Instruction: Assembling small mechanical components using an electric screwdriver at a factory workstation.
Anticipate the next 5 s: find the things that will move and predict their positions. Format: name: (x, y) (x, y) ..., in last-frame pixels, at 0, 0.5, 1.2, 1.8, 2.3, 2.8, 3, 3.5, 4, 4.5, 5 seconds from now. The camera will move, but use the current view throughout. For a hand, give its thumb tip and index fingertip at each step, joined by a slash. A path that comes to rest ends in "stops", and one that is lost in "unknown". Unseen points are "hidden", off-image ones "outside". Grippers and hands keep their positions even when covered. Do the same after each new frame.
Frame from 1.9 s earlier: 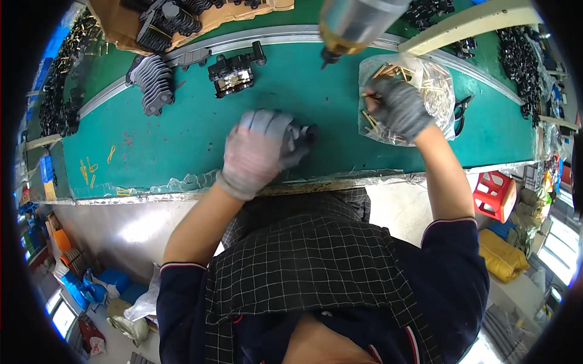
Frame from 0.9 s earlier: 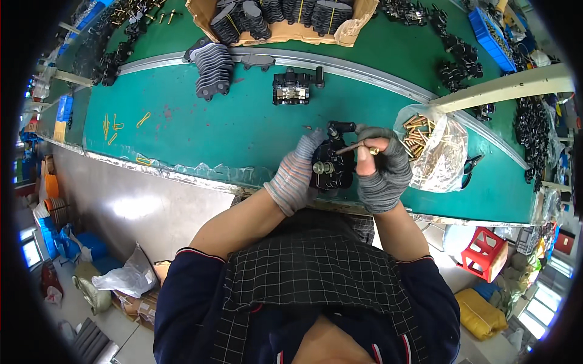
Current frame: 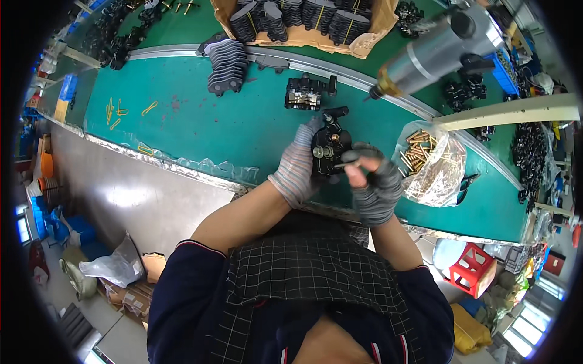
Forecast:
silver power screwdriver: (435, 55) (435, 55) (402, 94) (413, 124) (412, 144) (415, 156) (416, 164) (444, 87) (420, 32) stops
black brake caliper: (331, 146) (299, 143) (304, 160) (316, 168) (310, 158) (316, 160) (318, 162) (269, 136) (168, 82) (147, 21) (147, 21)
black brake caliper: hidden hidden hidden hidden hidden hidden hidden hidden hidden (468, 89) (379, 110)
dark brake pad: (224, 84) (224, 84) (224, 84) (224, 84) (224, 84) (224, 84) (224, 84) (224, 84) (224, 84) (221, 95) (219, 105)
left hand: (314, 116)/(338, 131) (275, 109)/(301, 122) (277, 123)/(311, 138) (294, 128)/(324, 145) (287, 126)/(314, 141) (291, 127)/(319, 139) (294, 129)/(322, 140) (276, 142)/(261, 116) (161, 66)/(170, 63) (270, 83)/(274, 53) (219, 115)/(210, 96)
right hand: (345, 172)/(364, 155) outside (384, 99)/(335, 40) (420, 149)/(372, 75) (411, 172)/(356, 96) (419, 195)/(370, 128) (425, 206)/(379, 121) (451, 106)/(420, 36) (369, 105)/(393, 84) (451, 83)/(472, 91) (386, 104)/(387, 91)

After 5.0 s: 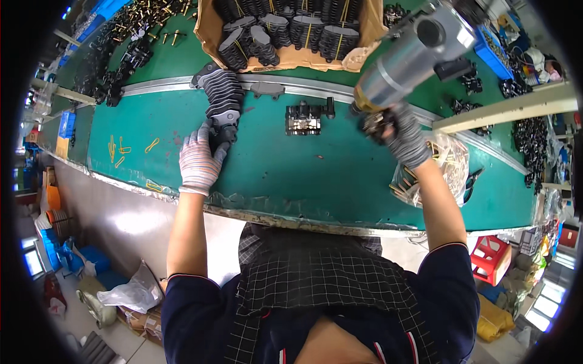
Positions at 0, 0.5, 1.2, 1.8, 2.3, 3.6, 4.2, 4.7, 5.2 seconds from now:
black brake caliper: (379, 124) (350, 155) (350, 155) (350, 155) (350, 155) (382, 168) (344, 205) (321, 194) (312, 187)
dark brake pad: (221, 135) (267, 160) (268, 186) (315, 201) (325, 191) hidden hidden hidden hidden
dark brake pad: (268, 89) (263, 90) (298, 157) (333, 193) (329, 189) hidden hidden hidden hidden
left hand: (222, 144)/(211, 127) (266, 164)/(267, 152) (282, 191)/(285, 177) (312, 196)/(314, 181) (311, 196)/(313, 180) (367, 168)/(372, 157) (333, 204)/(333, 184) (308, 161)/(332, 166) (305, 159)/(331, 164)
right hand: (386, 116)/(385, 102) (288, 101)/(287, 92) (300, 162)/(301, 150) (335, 197)/(337, 177) (341, 199)/(342, 181) (407, 165)/(408, 157) (400, 180)/(400, 170) (346, 186)/(348, 176) (343, 180)/(343, 169)

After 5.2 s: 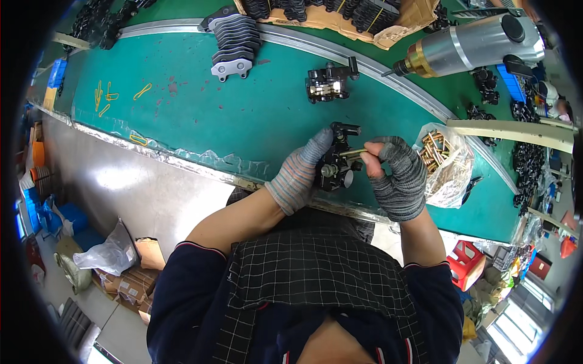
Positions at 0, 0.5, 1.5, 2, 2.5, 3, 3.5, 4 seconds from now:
silver power screwdriver: (469, 45) (469, 45) (429, 83) (443, 130) (452, 159) (459, 208) (442, 200) (497, 129)
black brake caliper: (337, 160) (337, 150) (321, 146) (329, 155) (334, 163) (332, 157) (331, 155) (297, 138)
brass pins: (354, 152) (348, 174) hidden hidden hidden hidden hidden hidden
left hand: (325, 127)/(346, 137) (323, 117)/(342, 124) (305, 104)/(335, 120) (316, 113)/(347, 129) (322, 118)/(351, 136) (319, 119)/(342, 133) (315, 118)/(339, 129) (305, 147)/(299, 117)
right hand: (362, 158)/(365, 146) (356, 177)/(360, 164) (460, 111)/(386, 16) (470, 163)/(418, 58) (461, 189)/(425, 81) (460, 252)/(432, 131) (447, 237)/(413, 146) (514, 162)/(474, 65)

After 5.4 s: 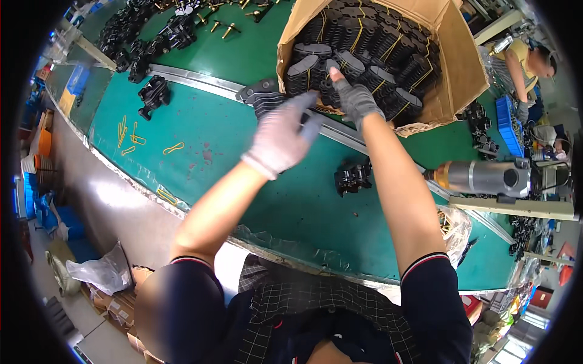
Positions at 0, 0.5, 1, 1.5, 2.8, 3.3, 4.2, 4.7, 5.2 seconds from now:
bundle of brake pads: (344, 71) (351, 80) (392, 243) (374, 276) (399, 207) (395, 182) (394, 172) (398, 171) (401, 181)
bundle of brake pads: (301, 75) (301, 75) (301, 75) (301, 75) (303, 66) (313, 110) (356, 235) (354, 226) (367, 232)
yellow rubber band: hidden hidden hidden hidden hidden hidden (352, 239) (356, 226) (354, 231)
left hand: (307, 116)/(301, 91) (364, 135)/(358, 106) (377, 233)/(390, 216) (361, 264)/(370, 255) (310, 80)/(303, 50) (305, 124)/(311, 97) (352, 258)/(367, 213) (339, 165)/(333, 138) (352, 250)/(361, 236)
right hand: (325, 73)/(341, 89) (374, 79)/(346, 80) (419, 221)/(380, 190) (390, 261)/(361, 227) (385, 229)/(393, 172) (384, 202)/(395, 153) (385, 192)/(395, 141) (380, 195)/(401, 144) (387, 246)/(370, 204)

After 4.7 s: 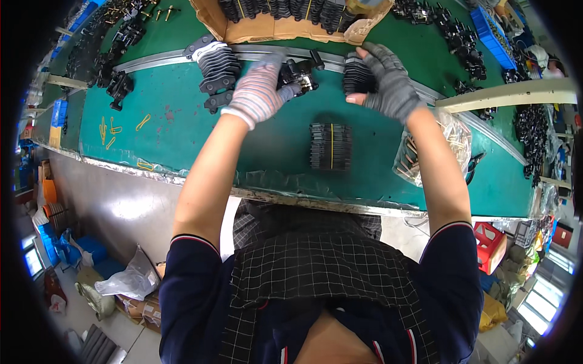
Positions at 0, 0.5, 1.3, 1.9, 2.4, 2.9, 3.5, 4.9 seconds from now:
bundle of brake pads: (358, 76) (352, 60) stops
bundle of brake pads: (330, 147) (339, 145) (314, 189) (351, 130) (344, 104) (347, 94) stops
dark brake pads: hidden hidden hidden hidden hidden (348, 132) (304, 149) (305, 94)
yellow rubber band: (332, 147) (324, 146) (283, 159) (270, 138) (259, 123) (145, 118) hidden hidden
left hand: (294, 84)/(281, 60) (323, 166)/(326, 146) (251, 117)/(258, 124) (297, 95)/(295, 66) (255, 139)/(258, 122) (167, 136)/(153, 123) (287, 158)/(287, 141) (288, 101)/(288, 84)
right hand: (350, 108)/(357, 50) (354, 149)/(334, 114) (312, 221)/(313, 157) (347, 155)/(341, 107) (344, 131)/(342, 92) (341, 129)/(348, 111) (316, 153)/(314, 137) (320, 100)/(322, 85)

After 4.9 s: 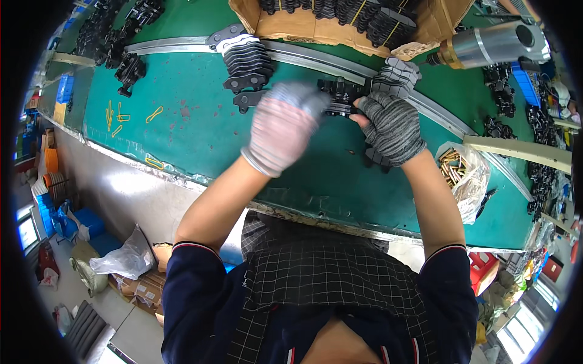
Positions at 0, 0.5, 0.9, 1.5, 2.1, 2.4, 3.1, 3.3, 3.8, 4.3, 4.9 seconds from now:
silver power screwdriver: (492, 45) (492, 45) (492, 45) (492, 45) (492, 45) (492, 45) (461, 135) (467, 146) (466, 156) (478, 196) (475, 181)
black brake caliper: (339, 96) (331, 79) (351, 198) (353, 187) (336, 177) (343, 182) (335, 173) (335, 175) (345, 188) (347, 184) (354, 180)
brass pins: hidden hidden hidden (366, 183) (349, 197) hidden hidden hidden hidden hidden hidden
left hand: (321, 116)/(325, 98) (331, 85)/(327, 61) (349, 197)/(347, 168) (338, 160)/(357, 163) (323, 147)/(355, 151) (330, 149)/(355, 154) (315, 131)/(349, 138) (318, 135)/(353, 141) (332, 141)/(364, 161) (331, 136)/(363, 149) (328, 139)/(353, 148)
right hand: (355, 118)/(359, 102) (406, 113)/(408, 102) (430, 170)/(436, 164) (374, 191)/(373, 180) (354, 206)/(352, 198) (349, 217)/(354, 194) (459, 169)/(414, 70) (466, 180)/(427, 76) (456, 209)/(434, 107) (470, 270)/(459, 151) (485, 271)/(490, 156)

